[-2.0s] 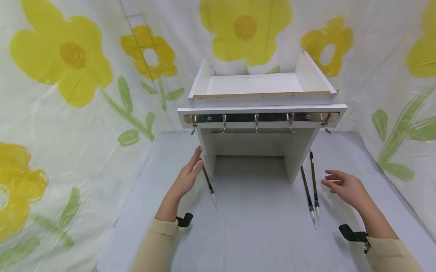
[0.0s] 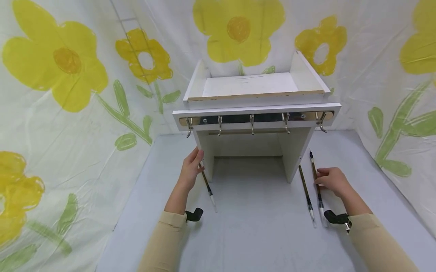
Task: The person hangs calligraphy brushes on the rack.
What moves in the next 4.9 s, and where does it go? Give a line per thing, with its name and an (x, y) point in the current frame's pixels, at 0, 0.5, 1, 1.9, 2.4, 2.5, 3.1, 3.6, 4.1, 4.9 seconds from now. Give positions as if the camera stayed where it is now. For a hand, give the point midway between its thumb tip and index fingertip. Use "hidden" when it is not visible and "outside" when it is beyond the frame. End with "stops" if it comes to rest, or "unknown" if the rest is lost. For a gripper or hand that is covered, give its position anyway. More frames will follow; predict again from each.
brown calligraphy brush: (317, 187) (319, 185) (321, 179) (324, 171) (323, 170) (323, 169) (324, 170) (320, 173) (305, 178) (293, 180)
right hand: (314, 177) (315, 174) (316, 168) (322, 162) (318, 164) (318, 163) (318, 167) (312, 172) (295, 178) (284, 178)

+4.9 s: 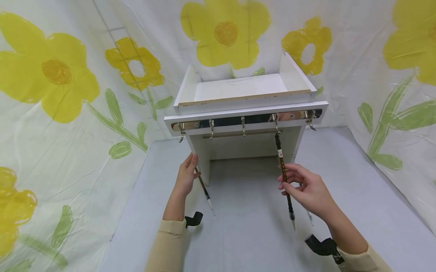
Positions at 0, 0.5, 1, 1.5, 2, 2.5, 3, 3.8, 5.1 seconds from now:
brown calligraphy brush: (285, 179) (288, 177) (284, 175) (278, 164) (270, 161) stops
right hand: (278, 177) (278, 177) (273, 173) (270, 164) (274, 161) (297, 160) (302, 161) (298, 175) (299, 181)

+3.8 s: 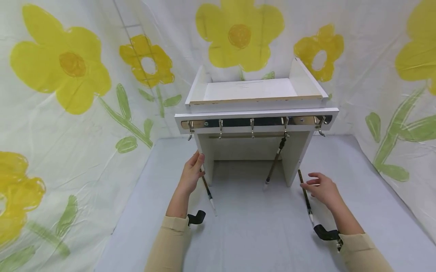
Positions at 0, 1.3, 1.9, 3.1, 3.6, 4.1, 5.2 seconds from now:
brown calligraphy brush: (305, 194) (307, 194) (310, 182) (321, 168) (326, 169) (311, 172) (274, 182)
right hand: (302, 180) (303, 186) (304, 178) (312, 168) (313, 170) (299, 175) (264, 186)

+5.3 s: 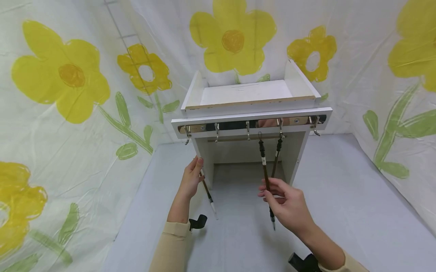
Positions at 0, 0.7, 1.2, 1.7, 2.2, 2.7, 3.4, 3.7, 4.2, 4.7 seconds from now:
brown calligraphy brush: (267, 183) (258, 183) (253, 175) (248, 166) stops
right hand: (259, 188) (252, 187) (247, 180) (253, 175) (308, 155) (309, 150) (297, 154) stops

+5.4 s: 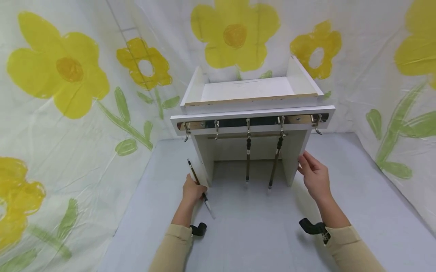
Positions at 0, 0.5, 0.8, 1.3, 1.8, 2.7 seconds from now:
brown calligraphy brush: (200, 188) (198, 187) (193, 183) (186, 176) (180, 169) (210, 178)
left hand: (196, 182) (195, 184) (193, 182) (186, 176) (181, 172) (208, 182)

